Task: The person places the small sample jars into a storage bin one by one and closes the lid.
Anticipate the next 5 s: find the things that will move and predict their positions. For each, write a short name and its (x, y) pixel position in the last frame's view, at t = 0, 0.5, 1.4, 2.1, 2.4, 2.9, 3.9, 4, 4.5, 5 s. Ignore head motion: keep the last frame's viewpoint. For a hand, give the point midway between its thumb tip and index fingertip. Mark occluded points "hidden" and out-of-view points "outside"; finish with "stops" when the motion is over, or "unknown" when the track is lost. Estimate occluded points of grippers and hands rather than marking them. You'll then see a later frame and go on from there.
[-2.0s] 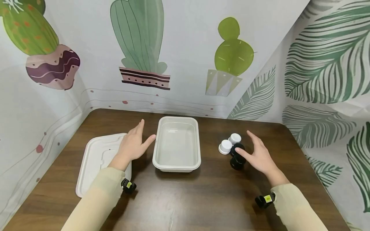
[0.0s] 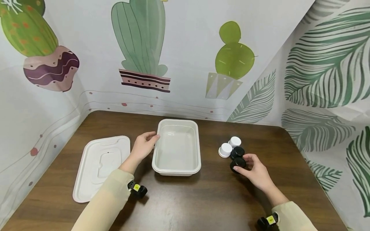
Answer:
small black jar: (238, 164) (238, 165) (236, 159) (230, 150) (229, 147) (226, 143) (219, 137) (218, 136) (210, 134) (205, 133)
white rectangular storage bin: (177, 147) (177, 147) (179, 148) (181, 148) (182, 147) (184, 147) stops
left hand: (158, 134) (158, 137) (160, 140) (161, 140) (163, 139) (165, 139) stops
right hand: (241, 163) (239, 164) (236, 159) (230, 149) (228, 146) (226, 142) (219, 136) (218, 135) (210, 132) (205, 132)

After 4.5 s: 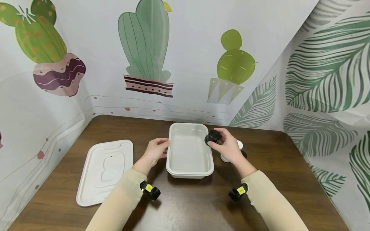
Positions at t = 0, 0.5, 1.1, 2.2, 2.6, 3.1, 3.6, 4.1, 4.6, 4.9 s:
small black jar: (212, 137) (207, 137) (200, 134) (189, 128) (187, 125) (184, 126) (182, 124) (181, 130) (181, 135) (180, 136)
right hand: (212, 136) (207, 136) (200, 133) (189, 126) (187, 123) (183, 124) (181, 123) (180, 129) (180, 135) (180, 137)

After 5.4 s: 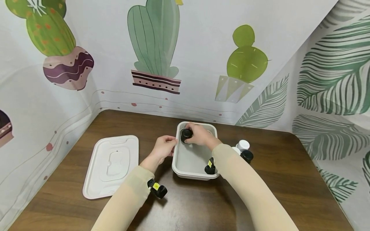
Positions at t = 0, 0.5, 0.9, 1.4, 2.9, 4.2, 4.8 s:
right hand: (186, 136) (186, 138) (186, 138) (186, 138) (192, 130) (209, 135) (216, 138)

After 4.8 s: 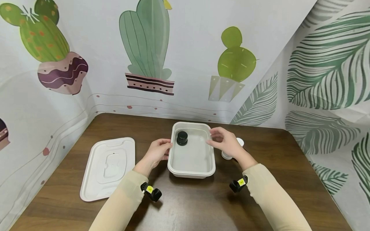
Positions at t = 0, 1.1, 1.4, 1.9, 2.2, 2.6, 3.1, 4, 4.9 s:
right hand: (209, 137) (223, 141) (228, 142) (236, 143) (239, 144) (243, 146) (243, 148) (240, 151) (241, 152)

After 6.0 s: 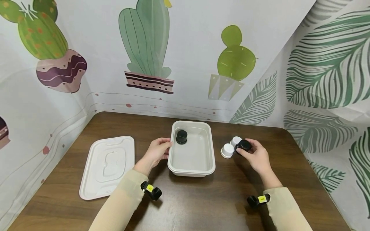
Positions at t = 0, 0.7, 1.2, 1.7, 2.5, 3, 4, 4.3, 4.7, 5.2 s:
small black jar: (243, 146) (236, 144) (229, 141) (223, 141) (215, 141) (207, 140) (191, 142) (186, 144) stops
right hand: (243, 145) (236, 142) (229, 140) (223, 139) (215, 139) (207, 138) (190, 141) (184, 142) (182, 144) (182, 145)

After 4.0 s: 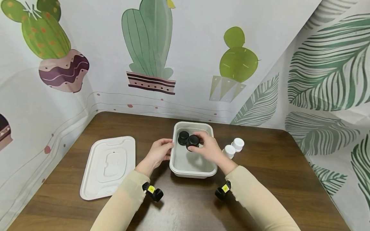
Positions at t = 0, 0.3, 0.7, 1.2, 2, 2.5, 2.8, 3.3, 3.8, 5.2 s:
small black jar: (193, 142) (187, 144) (185, 145) (185, 147) stops
right hand: (191, 142) (186, 143) (184, 144) (184, 146) (184, 149) (187, 148) (187, 147) (186, 145) (189, 142) (207, 137)

